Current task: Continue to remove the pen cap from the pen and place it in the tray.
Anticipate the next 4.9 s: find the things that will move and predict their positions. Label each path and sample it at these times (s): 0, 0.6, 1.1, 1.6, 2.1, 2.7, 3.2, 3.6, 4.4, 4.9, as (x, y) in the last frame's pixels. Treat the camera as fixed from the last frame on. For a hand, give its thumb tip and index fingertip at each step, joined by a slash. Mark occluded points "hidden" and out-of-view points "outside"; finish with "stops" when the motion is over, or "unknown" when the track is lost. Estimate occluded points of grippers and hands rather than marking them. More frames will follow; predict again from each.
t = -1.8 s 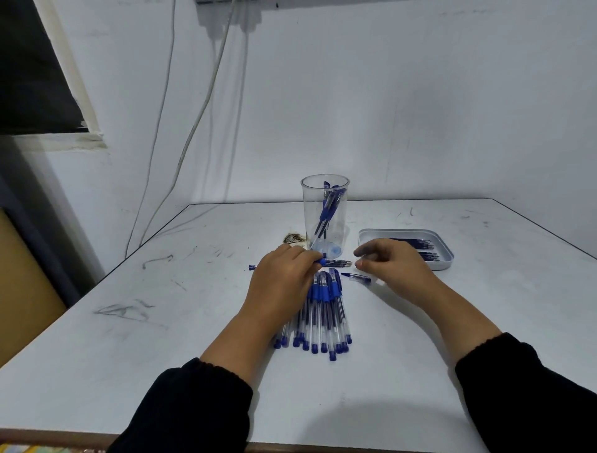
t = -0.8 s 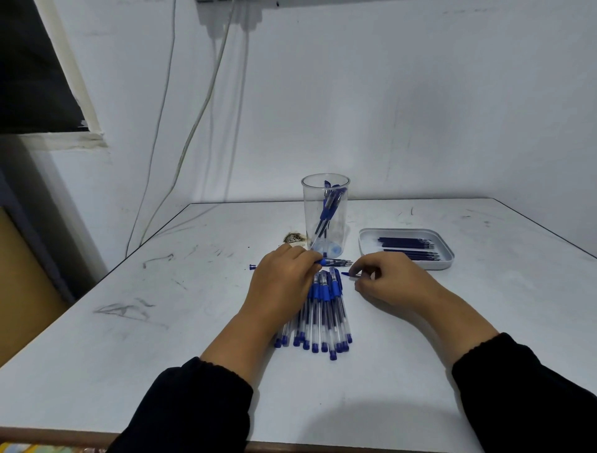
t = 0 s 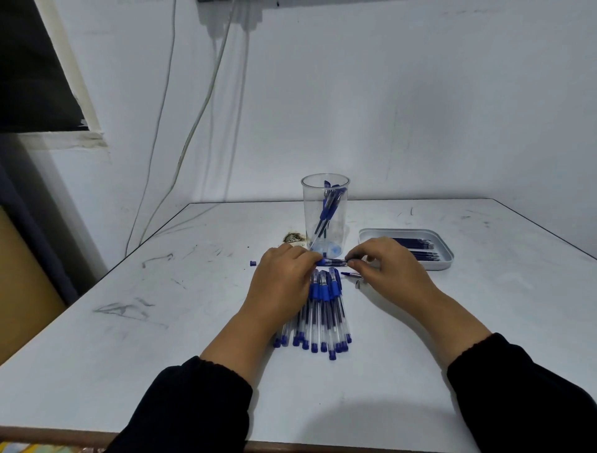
clear pen with blue grip: (293, 262) (266, 250) (268, 250) (269, 251) (269, 251) (273, 254) (273, 255) (284, 256) stops
thin blue ink refill: (336, 262) (353, 246) (325, 260) (323, 260) (324, 260) (324, 260) (324, 260) hidden hidden hidden
thin blue ink refill: hidden hidden hidden hidden hidden hidden (400, 250) (395, 241) (369, 248) (362, 251)
left hand: (307, 267)/(317, 256) (277, 259)/(289, 246) (280, 257)/(291, 245) (281, 259)/(292, 246) (282, 259)/(292, 246) (285, 259)/(296, 247) (286, 259)/(297, 249) (301, 260)/(310, 250) stops
right hand: (350, 259)/(344, 260) (372, 245)/(369, 246) (351, 254)/(348, 253) (346, 259)/(345, 256) (339, 254)/(337, 266) (396, 247)/(389, 234) (390, 256)/(385, 254) (374, 236)/(363, 236) (355, 249)/(344, 247) (354, 249)/(342, 248)

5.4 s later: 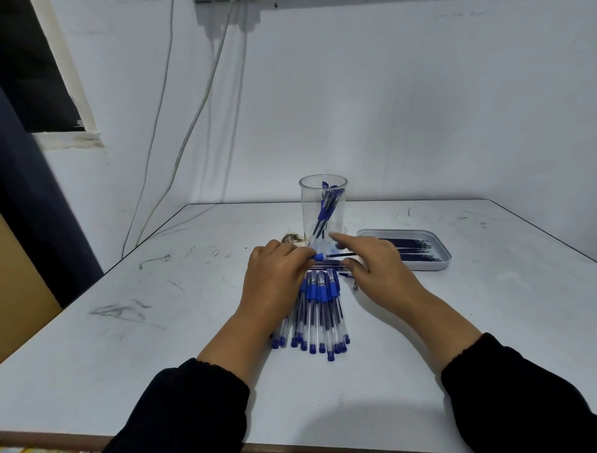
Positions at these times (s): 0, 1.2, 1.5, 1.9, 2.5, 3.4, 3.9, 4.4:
small silver pen tip cone: (355, 286) (355, 286) (354, 280) (346, 260) (343, 257) (340, 261) stops
thin blue ink refill: (349, 254) (329, 260) (329, 259) (329, 260) hidden hidden hidden hidden
left hand: (308, 262)/(309, 252) (316, 261)/(317, 256) (313, 262)/(315, 255) (313, 263)/(315, 256) (313, 262)/(314, 254) (319, 261)/(319, 255) stops
right hand: (345, 259)/(330, 232) (352, 255)/(348, 262) (351, 275)/(351, 276) (350, 260)/(347, 255) (348, 256)/(345, 253) (342, 258)/(337, 261) stops

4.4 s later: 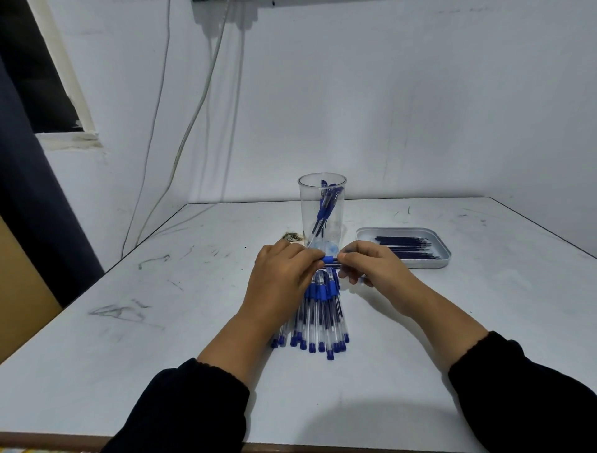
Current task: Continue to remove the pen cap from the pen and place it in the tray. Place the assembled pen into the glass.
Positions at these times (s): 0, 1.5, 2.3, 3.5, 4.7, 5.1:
clear pen with blue grip: (298, 261) (291, 261) (296, 261) (364, 145) (336, 211) (336, 211)
clear pen cap with blue clip: hidden (336, 260) (335, 259) (390, 131) (339, 190) (339, 190)
left hand: (322, 261)/(320, 254) (308, 264)/(310, 255) (312, 254)/(310, 260) (315, 204)/(285, 181) (311, 242)/(302, 225) (326, 290)/(324, 264)
right hand: (339, 254)/(336, 262) (346, 262)/(344, 258) (346, 262)/(340, 255) (403, 129)/(405, 118) (337, 251)/(337, 252) (323, 283)/(337, 287)

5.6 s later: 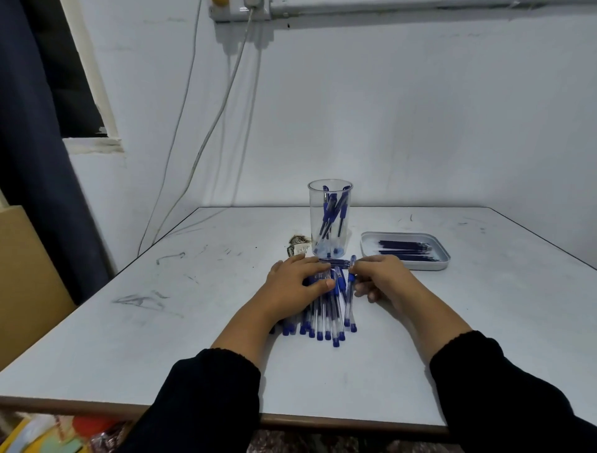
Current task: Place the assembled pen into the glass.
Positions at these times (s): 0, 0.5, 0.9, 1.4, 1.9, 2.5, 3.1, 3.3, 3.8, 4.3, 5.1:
clear pen with blue grip: (350, 291) (325, 266) (321, 265) (313, 267) (307, 263) (301, 258) (310, 262) stops
clear pen cap with blue clip: (353, 267) (360, 257) (364, 257) (354, 264) (355, 261) (362, 275) stops
small silver pen tip cone: hidden hidden hidden hidden hidden (338, 252) (346, 261) (347, 260) (346, 261) (345, 261) (351, 260)
left hand: (332, 276)/(330, 259) (333, 258)/(335, 250) (349, 268)/(345, 249) (338, 265)/(340, 261) (348, 262)/(348, 257) (315, 261)/(330, 247) (331, 264)/(335, 256) stops
right hand: (353, 273)/(350, 276) (355, 256)/(357, 249) (363, 260)/(359, 254) (351, 270)/(345, 259) (350, 266)/(348, 257) (362, 272)/(364, 271) (346, 259)/(343, 262) (345, 269)/(344, 255) (348, 271)/(344, 252) (347, 262)/(344, 253) (356, 266)/(353, 259)

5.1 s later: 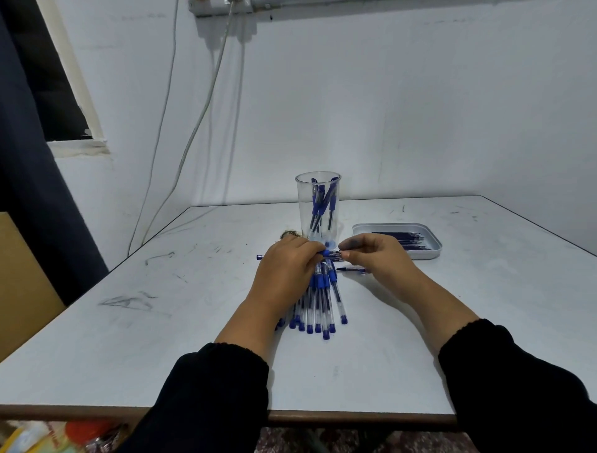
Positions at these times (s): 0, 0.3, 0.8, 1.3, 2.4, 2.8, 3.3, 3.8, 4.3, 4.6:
clear pen with blue grip: (296, 255) (292, 253) (292, 254) (297, 257) (266, 241) (270, 241) (271, 241) (272, 242) (279, 244) (280, 244)
small silver pen tip cone: (341, 252) (358, 256) (354, 273) stops
thin blue ink refill: hidden (331, 248) (333, 249) (337, 257) (327, 245) (320, 251) stops
left hand: (317, 255)/(322, 248) (311, 252)/(316, 245) (312, 254)/(316, 246) (317, 257)/(322, 251) (281, 247)/(290, 238) (284, 249)/(293, 240) (287, 247)/(295, 239) (288, 247)/(295, 239) (296, 250)/(303, 242) (298, 250)/(304, 243)
right hand: (345, 257)/(342, 250) (358, 259)/(354, 255) (355, 275)/(349, 270) (338, 253)/(337, 247) (351, 238)/(348, 239) (344, 244)/(343, 243) (344, 243)/(341, 243) (344, 241)/(341, 241) (385, 240)/(381, 236) (397, 243)/(381, 243)

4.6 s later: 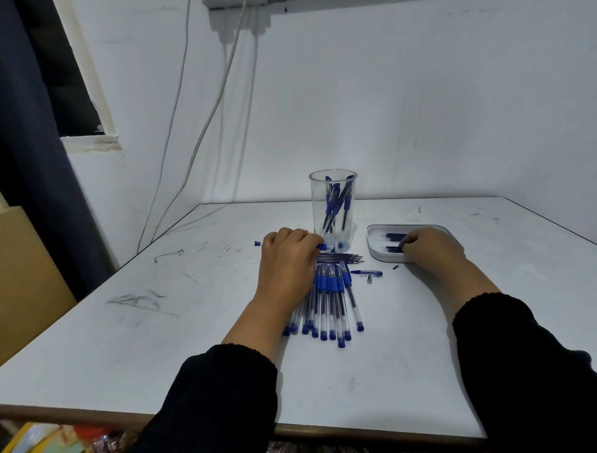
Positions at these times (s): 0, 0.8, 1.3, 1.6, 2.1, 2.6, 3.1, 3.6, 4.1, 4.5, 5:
thin blue ink refill: (409, 248) (410, 250) (397, 231) (381, 239) (383, 238) (375, 239) (362, 244) (356, 241) (343, 247) (336, 246) (333, 246)
left hand: (311, 251)/(317, 243) (312, 251)/(318, 244) (315, 249)/(319, 242) (315, 247)/(318, 241) (316, 247)/(318, 240) (314, 249)/(316, 241) (321, 251)/(324, 244) (316, 247)/(319, 239) (326, 249)/(329, 242) (323, 250)/(326, 242) (320, 248)/(322, 241)
right hand: (415, 246)/(398, 245) (408, 247)/(397, 248) (377, 227)/(361, 225) (358, 240)/(345, 239) (362, 238)/(349, 238) (362, 239)/(348, 240) (346, 244)/(334, 237) (384, 242)/(376, 228) (350, 237)/(351, 256) (358, 238)/(361, 258) (365, 243)/(363, 244)

